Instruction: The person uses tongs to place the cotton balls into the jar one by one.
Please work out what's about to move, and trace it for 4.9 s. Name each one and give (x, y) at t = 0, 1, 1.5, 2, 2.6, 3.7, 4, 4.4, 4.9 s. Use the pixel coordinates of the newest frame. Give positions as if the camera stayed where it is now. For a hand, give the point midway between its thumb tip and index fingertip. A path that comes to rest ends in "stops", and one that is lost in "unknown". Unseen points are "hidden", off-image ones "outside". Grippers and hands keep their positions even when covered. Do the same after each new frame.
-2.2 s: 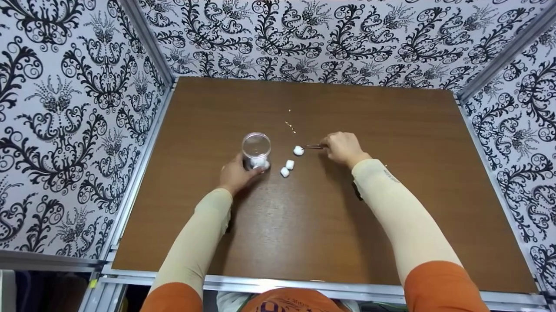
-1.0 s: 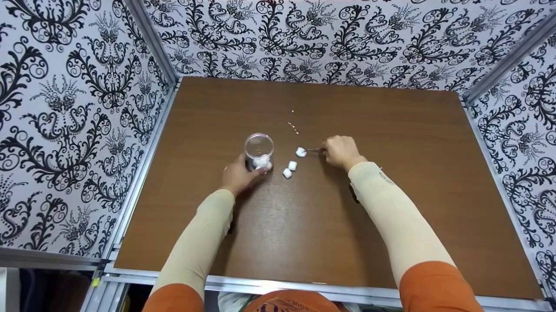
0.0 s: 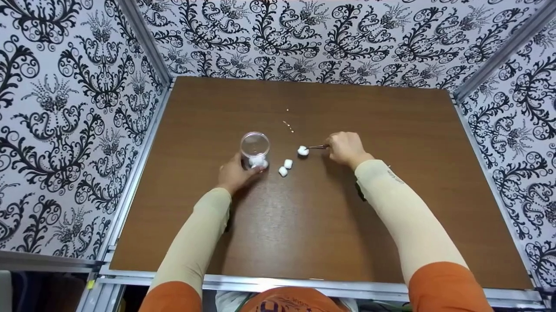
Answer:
small metal tongs: (319, 147) (306, 133) (285, 128) (276, 135) (278, 139) (304, 157) stops
white cotton ball: (303, 151) (291, 138) (269, 133) (258, 142) (262, 150) stops
right hand: (329, 150) (318, 135) (298, 127) (288, 136) (288, 141) (314, 160) (312, 161) (316, 162) (318, 158)

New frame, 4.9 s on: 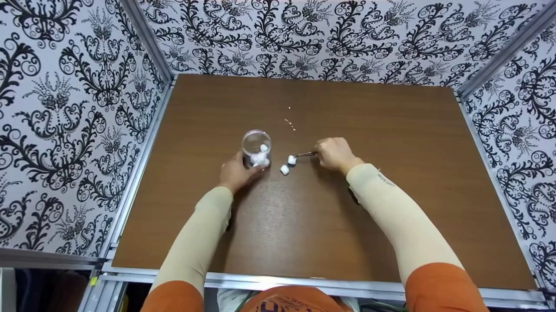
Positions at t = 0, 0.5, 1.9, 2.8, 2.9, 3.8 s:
small metal tongs: (308, 154) (314, 140) (278, 137) (281, 137) (280, 137) (287, 133)
white cotton ball: (292, 160) (298, 146) (260, 147) (264, 147) (264, 147) hidden
right hand: (320, 156) (326, 142) (290, 137) (292, 138) (293, 138) (297, 134)

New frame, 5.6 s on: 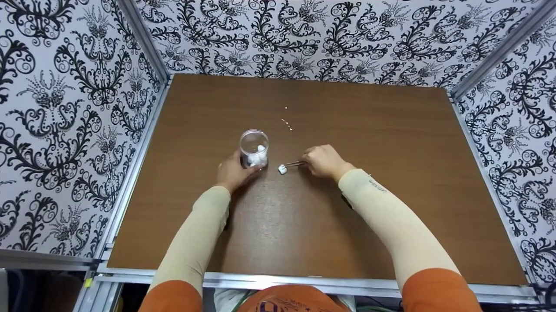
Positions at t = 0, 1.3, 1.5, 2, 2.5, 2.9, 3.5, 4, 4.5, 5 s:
small metal tongs: hidden (305, 142) (303, 135) (284, 128) (274, 135) (274, 137) (292, 138) (324, 155) (325, 161) (323, 164)
white cotton ball: hidden (290, 147) (288, 141) (268, 134) (258, 142) (255, 144) (251, 148) stops

